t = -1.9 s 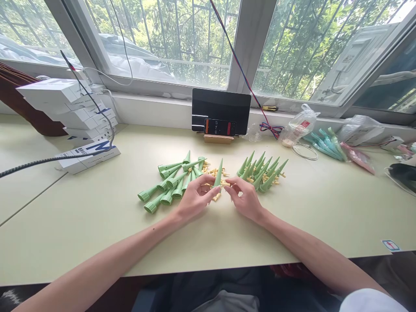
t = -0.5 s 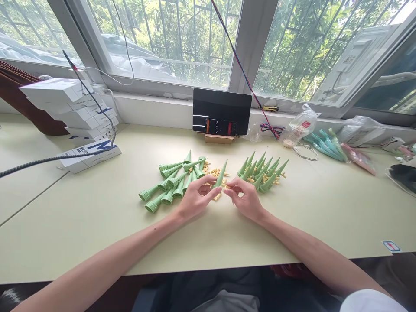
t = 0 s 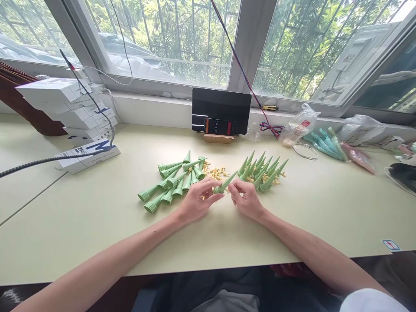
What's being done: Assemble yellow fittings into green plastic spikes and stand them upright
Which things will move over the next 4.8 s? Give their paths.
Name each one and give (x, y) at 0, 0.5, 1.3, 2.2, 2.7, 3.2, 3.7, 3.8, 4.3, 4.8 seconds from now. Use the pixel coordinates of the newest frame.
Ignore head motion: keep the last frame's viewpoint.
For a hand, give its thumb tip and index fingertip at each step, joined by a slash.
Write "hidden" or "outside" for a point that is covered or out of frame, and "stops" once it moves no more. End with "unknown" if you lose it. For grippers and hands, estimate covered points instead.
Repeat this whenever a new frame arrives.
green plastic spike: (225, 185) (220, 175) (220, 178) (222, 177) (222, 176) (221, 177) (225, 186) (225, 186) (220, 176) (219, 177)
small yellow fitting: (228, 191) (225, 182) (224, 185) (225, 185) (226, 183) (227, 184) (229, 191) (229, 191) (227, 182) (226, 183)
left hand: (223, 195)/(224, 187) (222, 185)/(221, 182) (222, 185)/(221, 183) (222, 187)/(222, 180) (221, 186)/(223, 179) (223, 192)/(223, 182) (224, 198)/(224, 189) (223, 197)/(224, 189) (223, 189)/(222, 180) (224, 190)/(223, 183)
right hand: (228, 185)/(234, 197) (225, 186)/(225, 181) (225, 189)/(224, 188) (227, 183)/(229, 195) (226, 187)/(228, 186) (227, 187)/(230, 187) (231, 183)/(237, 196) (230, 183)/(236, 196) (230, 184)/(227, 179) (230, 184)/(226, 183)

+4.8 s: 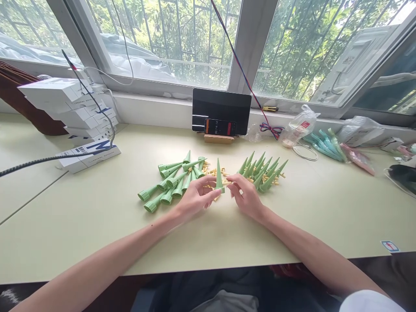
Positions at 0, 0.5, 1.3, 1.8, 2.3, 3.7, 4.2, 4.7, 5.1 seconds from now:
green plastic spike: (219, 178) (220, 179) (220, 179) (222, 183) (221, 180) (225, 188) (224, 183) (220, 178) (222, 181)
small yellow fitting: (226, 184) (226, 184) (225, 185) (225, 190) (225, 188) (229, 193) (228, 189) (226, 184) (226, 189)
right hand: (230, 185)/(225, 183) (230, 185)/(226, 188) (228, 188)/(225, 192) (226, 186)/(229, 198) (227, 182)/(228, 195) (230, 184)/(234, 198) (229, 182)/(228, 186) (228, 186)/(224, 184) (227, 183)/(230, 197)

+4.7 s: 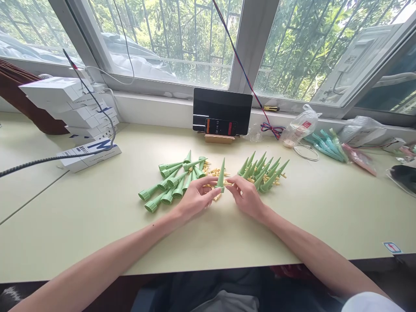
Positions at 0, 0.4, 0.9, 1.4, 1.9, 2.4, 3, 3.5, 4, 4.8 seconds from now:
left hand: (223, 189)/(223, 181) (223, 193)/(224, 183) (223, 189)/(223, 182) (223, 191)/(223, 182) (226, 197)/(226, 186) (223, 187)/(224, 182) (224, 189)/(223, 186) (224, 192)/(223, 185) (223, 189)/(223, 181) (223, 189)/(225, 182)
right hand: (228, 185)/(225, 184) (227, 183)/(231, 197) (228, 183)/(228, 186) (229, 185)/(230, 190) (230, 182)/(238, 194) (228, 185)/(228, 183) (228, 184)/(227, 187) (227, 183)/(231, 195) (227, 185)/(227, 184) (230, 190)/(225, 187)

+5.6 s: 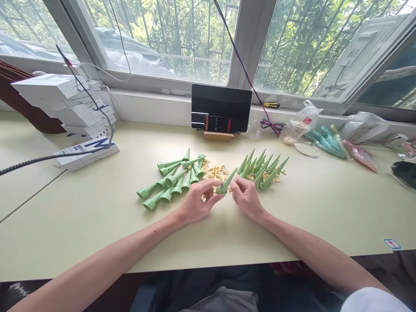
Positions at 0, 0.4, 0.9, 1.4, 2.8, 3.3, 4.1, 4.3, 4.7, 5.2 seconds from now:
green plastic spike: (226, 185) (220, 175) (222, 180) (219, 173) (222, 179) stops
small yellow fitting: (229, 190) (225, 182) (226, 187) (225, 181) (227, 189) stops
left hand: (223, 196)/(226, 186) (221, 185)/(222, 181) (222, 192)/(221, 183) (221, 185)/(221, 179) (224, 192)/(230, 187) (221, 193)/(229, 194) (222, 193)/(229, 195) (222, 192)/(229, 193) stops
right hand: (230, 181)/(235, 194) (227, 184)/(224, 183) (226, 182)/(231, 195) (226, 185)/(226, 182) (225, 190)/(231, 195) (221, 195)/(232, 200) (222, 194)/(231, 199) unknown

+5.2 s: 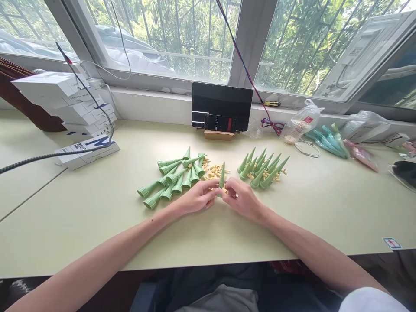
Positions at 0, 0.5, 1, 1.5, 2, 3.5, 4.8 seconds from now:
green plastic spike: (222, 177) (222, 177) (219, 176) (224, 186) (235, 178) (244, 174) (244, 174)
right hand: (222, 192)/(230, 196) (220, 191)/(230, 196) (222, 188)/(228, 192) (231, 182)/(229, 184) (238, 173)/(236, 177) (227, 186)/(224, 181) (231, 184)/(231, 183)

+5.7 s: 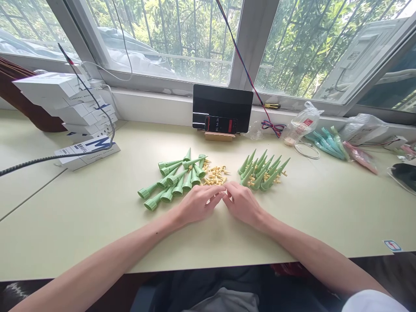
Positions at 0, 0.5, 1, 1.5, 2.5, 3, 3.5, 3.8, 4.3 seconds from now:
green plastic spike: (200, 172) (200, 172) (200, 172) (200, 172) (199, 171) (200, 174) (212, 177) (220, 179) (222, 185)
left hand: (221, 196)/(227, 194) (203, 176)/(211, 171) (203, 180)/(205, 175) (201, 179)/(207, 175) (201, 178)/(205, 176) (205, 175)/(208, 171) (214, 183)/(218, 177) (219, 191)/(224, 182) (218, 196)/(226, 187)
right hand: (225, 193)/(223, 195) (221, 193)/(230, 200) (221, 193)/(229, 200) (223, 193)/(222, 195) (223, 193)/(221, 195) (223, 193)/(221, 195) (221, 188)/(218, 184) (225, 183)/(220, 181) (224, 184)/(225, 185)

